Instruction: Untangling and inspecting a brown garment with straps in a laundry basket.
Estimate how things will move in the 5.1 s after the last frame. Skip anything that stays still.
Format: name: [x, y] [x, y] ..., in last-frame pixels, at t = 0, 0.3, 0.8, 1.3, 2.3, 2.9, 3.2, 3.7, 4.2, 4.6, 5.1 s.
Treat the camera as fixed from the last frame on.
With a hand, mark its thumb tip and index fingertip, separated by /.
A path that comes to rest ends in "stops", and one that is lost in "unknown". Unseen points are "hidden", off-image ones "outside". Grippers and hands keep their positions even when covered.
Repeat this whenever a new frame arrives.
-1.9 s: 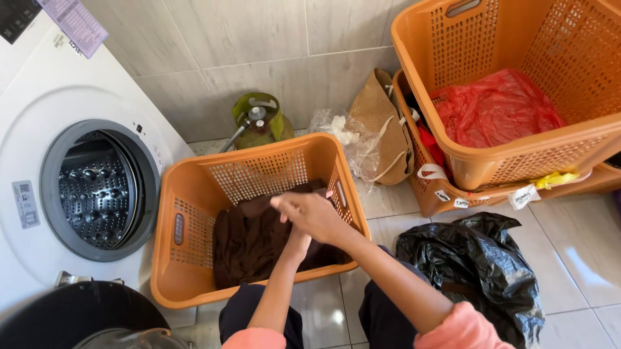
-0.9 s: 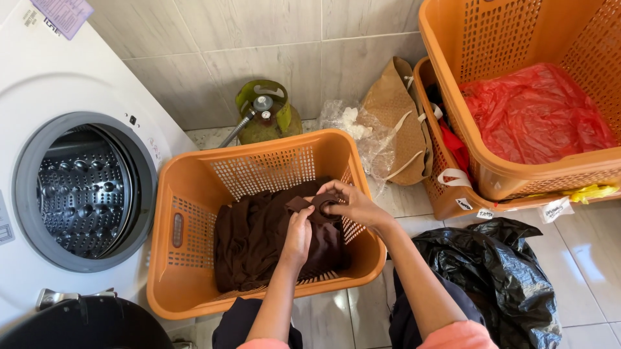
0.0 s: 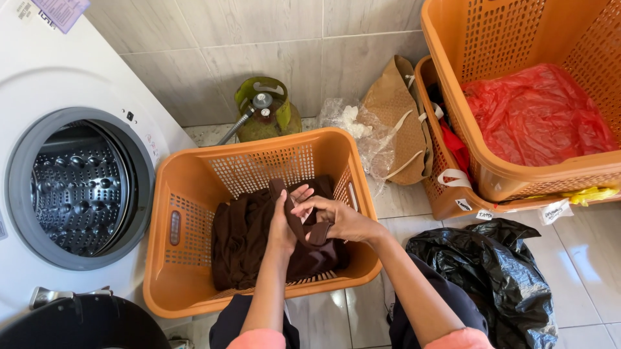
left hand: [283, 191]/[303, 186] [284, 190]/[315, 180] [302, 197]/[309, 192] [315, 214]/[317, 199] [319, 207]/[315, 202] [312, 203]/[304, 191] [303, 196]/[298, 188] [322, 215]/[311, 188] [314, 220]/[311, 192] [311, 217]/[313, 192] [313, 213]/[317, 198]
right hand: [307, 241]/[296, 211] [300, 266]/[281, 233] [314, 210]/[313, 194] [319, 210]/[314, 194] [326, 206]/[328, 199] [317, 206]/[315, 195] [313, 215]/[305, 197] [322, 211]/[320, 193] [322, 214]/[322, 206] [320, 213]/[322, 205] [326, 205]/[321, 194]

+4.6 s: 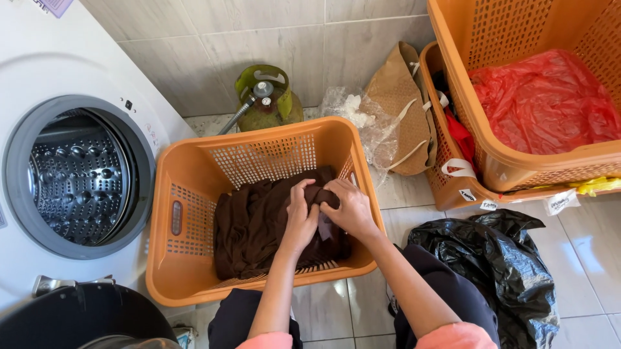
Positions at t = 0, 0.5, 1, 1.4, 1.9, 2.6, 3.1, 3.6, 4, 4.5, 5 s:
brown apron with straps: [312, 215] [316, 216] [315, 214] [315, 217] [315, 216] [315, 212] [311, 215] [312, 216] [320, 217] [315, 213] [268, 200]
left hand: [314, 208]/[316, 182] [316, 204]/[320, 188] [305, 202]/[308, 187] [312, 205]/[315, 188] [331, 208]/[329, 188] [339, 219]/[321, 181] [341, 213]/[328, 196] [351, 224]/[335, 191] [363, 246]/[347, 201] [325, 220]/[297, 181] [227, 155]/[192, 123]
right hand: [323, 204]/[325, 195] [329, 196]/[325, 184] [327, 185]/[339, 159] [317, 204]/[321, 187] [321, 214]/[326, 207] [348, 186]/[351, 191] [327, 197]/[332, 202] [361, 170]/[365, 179] [381, 166]/[388, 178] [348, 165]/[353, 159] [318, 203]/[314, 195]

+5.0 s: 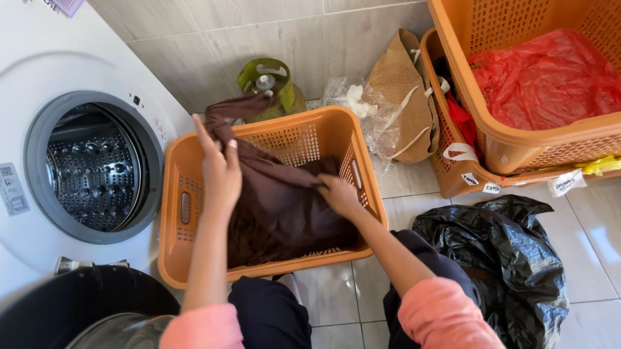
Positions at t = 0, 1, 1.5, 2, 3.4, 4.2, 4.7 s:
brown apron with straps: [272, 189] [257, 208] stops
brown apron with straps and white logo: hidden [436, 238] hidden hidden outside [514, 250] [292, 186]
black plastic bag: [500, 264] [440, 253] [481, 276] [458, 291] [522, 289] [543, 303] [543, 303]
left hand: [228, 143]/[192, 114] [299, 213]/[295, 195] [443, 259]/[447, 240] [405, 341]/[407, 323] [438, 314]/[443, 311] [481, 221]/[493, 228] [331, 158]/[327, 160]
right hand: [320, 190]/[316, 182] [441, 320]/[480, 319] [499, 343]/[488, 312] outside/[506, 338] outside [609, 293]/[608, 294] [375, 261]/[415, 209]

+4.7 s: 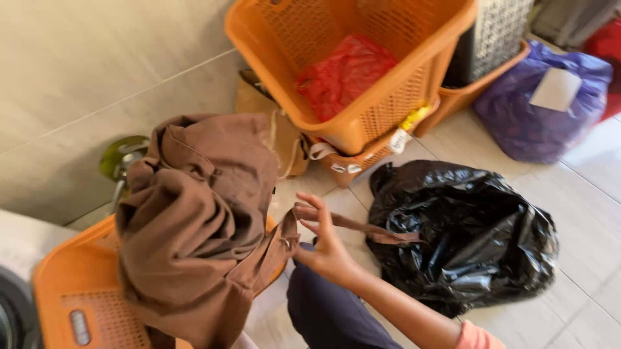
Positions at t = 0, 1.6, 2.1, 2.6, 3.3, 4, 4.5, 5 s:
brown apron with straps and white logo: [199, 223] [226, 148] [121, 211] [171, 212] [220, 206] [167, 227] [200, 229] [209, 230]
left hand: [228, 185]/[220, 189] [157, 164]/[175, 160] outside [118, 238]/[116, 240] [213, 197]/[219, 208] [114, 216]/[101, 219] [173, 231]/[152, 212] [164, 225]/[171, 221]
right hand: [289, 253]/[299, 196] outside outside/[210, 7] unknown

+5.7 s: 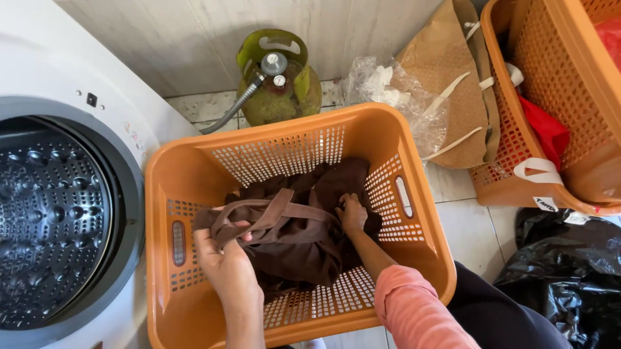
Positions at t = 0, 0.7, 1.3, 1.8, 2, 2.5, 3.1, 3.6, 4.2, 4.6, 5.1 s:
brown apron with straps and white logo: [286, 240] [286, 245] [293, 252] [292, 250] [290, 250] [293, 249] [297, 244] [294, 242] [297, 239] [293, 251] [304, 275]
left hand: [234, 227]/[223, 208] [237, 235]/[232, 218] [245, 234]/[242, 219] [241, 237]/[232, 218] [243, 237]/[236, 224] [251, 231]/[248, 215] [265, 231]/[266, 213] [286, 241]/[289, 213] [288, 242]/[278, 205] [294, 241]/[286, 211] [291, 235]/[286, 203]
right hand: [339, 211]/[342, 203] [341, 209]/[342, 207] [424, 74]/[422, 69] [339, 158]/[339, 157] [343, 214]/[339, 207] [345, 220]/[343, 219] [348, 158]/[348, 158] [366, 120]/[362, 108] [346, 179]/[345, 177] [336, 156]/[332, 153] [315, 236]/[316, 255]

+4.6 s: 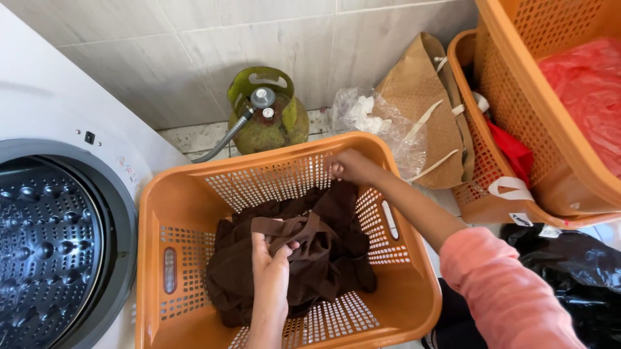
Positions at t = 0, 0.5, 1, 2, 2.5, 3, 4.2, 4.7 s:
brown apron with straps and white logo: [291, 260] [300, 278] [326, 287] [300, 258] [312, 249] [312, 267] [306, 275] [318, 266]
left hand: [292, 251]/[284, 223] [288, 240]/[283, 213] [298, 258]/[306, 231] [249, 229]/[237, 207] [351, 270]/[300, 225] [256, 238]/[258, 213] [230, 237]/[229, 230] [221, 240]/[219, 231]
right hand: [331, 174]/[327, 172] [310, 242]/[311, 260] [395, 200]/[369, 191] [328, 240]/[317, 233] [354, 200]/[331, 197] [308, 257]/[320, 201] [353, 212]/[354, 222] [421, 168]/[408, 184]

